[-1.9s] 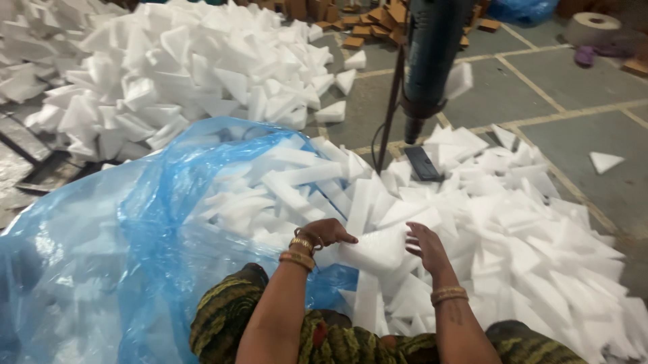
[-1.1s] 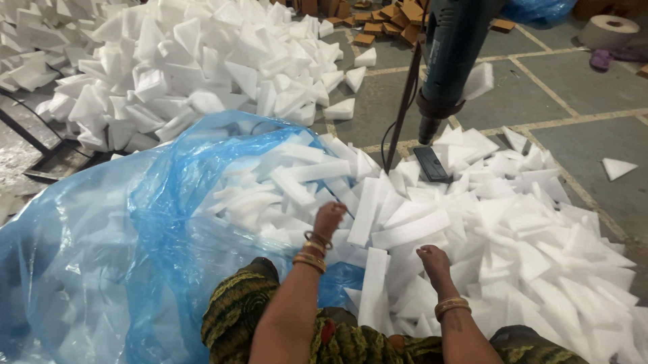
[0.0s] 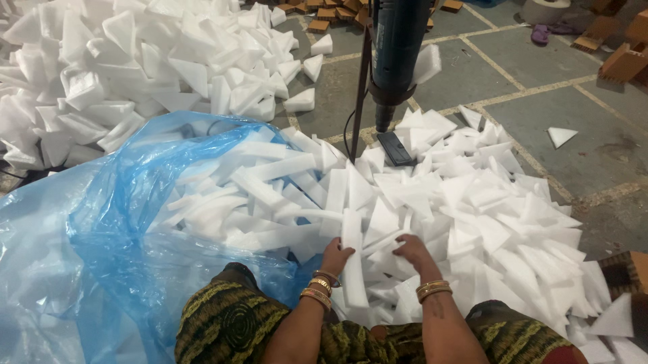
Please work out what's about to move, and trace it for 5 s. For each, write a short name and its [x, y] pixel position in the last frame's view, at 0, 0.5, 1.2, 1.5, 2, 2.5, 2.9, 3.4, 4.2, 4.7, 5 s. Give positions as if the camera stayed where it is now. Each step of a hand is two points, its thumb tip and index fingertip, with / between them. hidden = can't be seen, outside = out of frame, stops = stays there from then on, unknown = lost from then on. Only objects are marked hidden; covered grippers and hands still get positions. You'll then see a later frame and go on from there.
white foam strip: [352, 258] [350, 244] [340, 241] [344, 242] [349, 244] [352, 239] [363, 200] [359, 198] [343, 241] [322, 218] [310, 217]
white foam triangle: [385, 246] [375, 219] [362, 213] [363, 214] [365, 215] [368, 211] [377, 179] [375, 177] [361, 204] [339, 228] [337, 229]
left hand: [354, 249]/[347, 241] [350, 225]/[342, 206] [338, 215]/[340, 203] [345, 218]/[343, 201] [350, 222]/[346, 202] [349, 215]/[347, 197] [363, 181]/[363, 164] [352, 175]/[356, 161] [343, 206]/[345, 188] [316, 198]/[329, 194] [314, 206]/[311, 186]
right hand: [392, 252]/[395, 240] [379, 214]/[388, 204] [368, 219]/[369, 202] [370, 219]/[370, 204] [373, 220]/[369, 204] [375, 215]/[372, 199] [385, 182]/[381, 172] [384, 179]/[380, 163] [368, 206]/[366, 190] [354, 231]/[351, 221] [375, 224]/[379, 206]

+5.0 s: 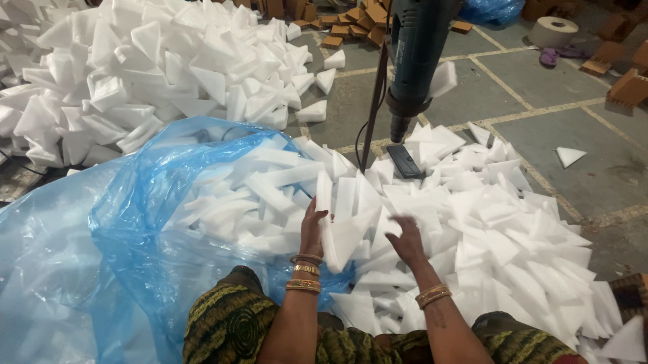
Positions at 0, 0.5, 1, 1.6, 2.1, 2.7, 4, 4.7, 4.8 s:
white foam strip: [327, 222] [327, 224] [330, 232] [339, 237] [343, 242] [351, 242] [364, 232] [377, 211] [373, 221]
white foam triangle: [347, 238] [350, 240] [350, 248] [356, 255] [360, 261] [370, 262] [385, 255] [396, 227] [393, 238]
white foam triangle: hidden hidden hidden [379, 212] [354, 222] [371, 217] [381, 209] [392, 180] [387, 189]
left hand: [326, 214]/[323, 194] [322, 206]/[321, 199] [324, 211]/[326, 207] [339, 214]/[332, 207] [342, 219]/[342, 204] [353, 220]/[350, 205] [356, 207]/[361, 195] [371, 179]/[376, 166] [368, 189]/[372, 174]
right hand: [385, 234]/[389, 216] [408, 310]/[403, 294] [408, 300]/[411, 294] [387, 217]/[396, 200] [356, 234]/[364, 207] [387, 220]/[382, 208] [393, 212]/[386, 196] [408, 181]/[401, 168] [400, 191]/[395, 175]

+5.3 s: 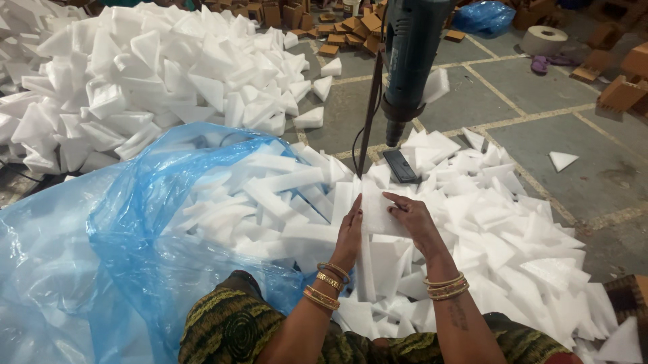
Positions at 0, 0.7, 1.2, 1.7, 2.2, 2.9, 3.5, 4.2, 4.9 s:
white foam strip: [366, 243] [363, 249] [361, 263] [368, 253] [398, 238] [391, 250] [391, 250] [385, 248] [383, 186]
white foam triangle: [387, 258] [386, 267] [392, 275] [360, 252] [388, 223] [379, 241] [379, 241] [374, 235] [373, 175]
white foam triangle: [380, 212] [384, 220] [384, 226] [386, 215] hidden hidden hidden hidden hidden
left hand: [360, 213]/[362, 195] [374, 225]/[369, 202] [366, 225]/[374, 211] [367, 230]/[385, 228] [375, 229]/[365, 202] [379, 239]/[376, 211] [376, 238]/[373, 212] [373, 229]/[370, 203] [374, 165]/[374, 142]
right hand: [389, 211]/[384, 195] [387, 218]/[385, 197] [412, 205]/[405, 194] [413, 213]/[398, 196] [437, 205]/[437, 204] [397, 213]/[387, 211] [396, 215]/[385, 206] [394, 209]/[381, 198] [418, 141]/[387, 140]

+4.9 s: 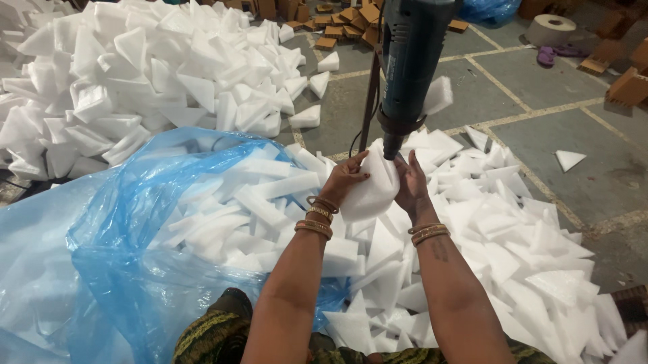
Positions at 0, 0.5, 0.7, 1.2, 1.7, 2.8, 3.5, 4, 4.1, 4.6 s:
white foam strip: [378, 197] [370, 248] [372, 256] [372, 262] [374, 264] [363, 253] [350, 231] [377, 246] [379, 246] [383, 263]
white foam triangle: [368, 186] [360, 239] [361, 247] [362, 254] [363, 255] [352, 241] hidden hidden hidden hidden
white foam triangle: hidden hidden hidden hidden hidden hidden hidden [364, 238] [366, 239] [373, 255]
left hand: [368, 176]/[369, 151] [362, 229]/[359, 203] [363, 237]/[360, 210] [365, 242]/[363, 214] [366, 246]/[366, 216] [351, 236]/[349, 203] [320, 212]/[333, 205] [352, 257]/[350, 214] [355, 256]/[354, 215] [372, 263]/[372, 226]
right hand: [414, 150]/[381, 149] [391, 210]/[372, 199] [389, 219]/[370, 206] [388, 227]/[374, 209] [389, 229]/[375, 209] [382, 228]/[370, 214] [366, 257]/[367, 220] [397, 223]/[385, 211] [395, 224]/[386, 214] [394, 230]/[392, 222]

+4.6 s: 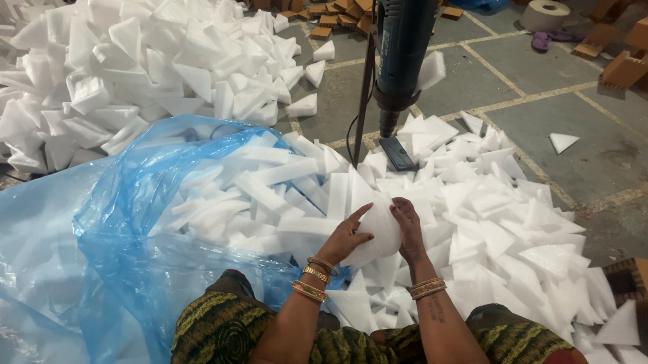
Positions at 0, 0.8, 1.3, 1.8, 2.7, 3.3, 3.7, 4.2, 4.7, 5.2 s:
white foam strip: [383, 240] [380, 231] [380, 183] [374, 183] [367, 234] [369, 235] [369, 237] [360, 235] [361, 229] [352, 236]
white foam triangle: [373, 233] [367, 224] [369, 177] [364, 179] [357, 226] [359, 228] [361, 231] [352, 227] [359, 216] [358, 219]
left hand: [372, 239]/[372, 204] [369, 227]/[368, 195] [369, 178]/[370, 148] [362, 178]/[359, 152] [360, 228]/[357, 194] [363, 232]/[363, 195] [364, 238]/[368, 201] [350, 236]/[360, 198] [342, 220]/[341, 196] [335, 220]/[339, 209]
right hand: [393, 208]/[392, 201] [403, 195]/[381, 192] [425, 149]/[380, 146] [408, 152]/[378, 143] [383, 207]/[369, 187] [388, 206]/[371, 181] [395, 200]/[373, 182] [379, 203]/[371, 189] [387, 202]/[382, 186] [388, 202]/[383, 200]

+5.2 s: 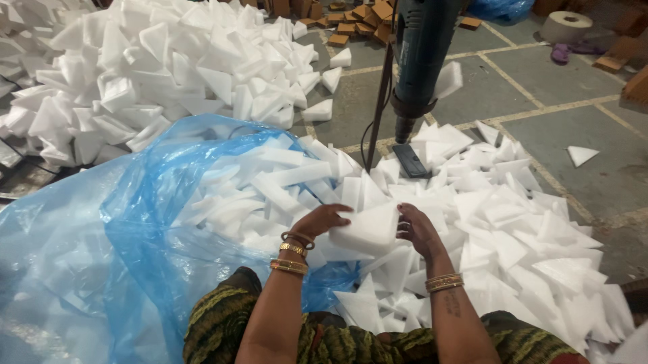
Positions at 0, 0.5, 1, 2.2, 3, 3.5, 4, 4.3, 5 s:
white foam strip: [329, 246] [329, 246] [329, 246] [329, 246] [329, 228] [329, 227] [337, 233] [343, 238] [357, 256]
left hand: [348, 223]/[353, 212] [235, 142]/[222, 125] [335, 220]/[333, 211] [367, 319]/[378, 293] [351, 237]/[345, 232] [344, 243]/[336, 223] [346, 252]/[349, 223] [358, 255]/[357, 232] [353, 228]/[357, 218]
right hand: [401, 208]/[396, 206] [394, 231]/[392, 233] [418, 235]/[418, 237] [427, 323]/[419, 310] [398, 262]/[405, 264] [402, 283]/[407, 259] [404, 292]/[406, 264] [397, 284]/[407, 271] [414, 238]/[413, 225]

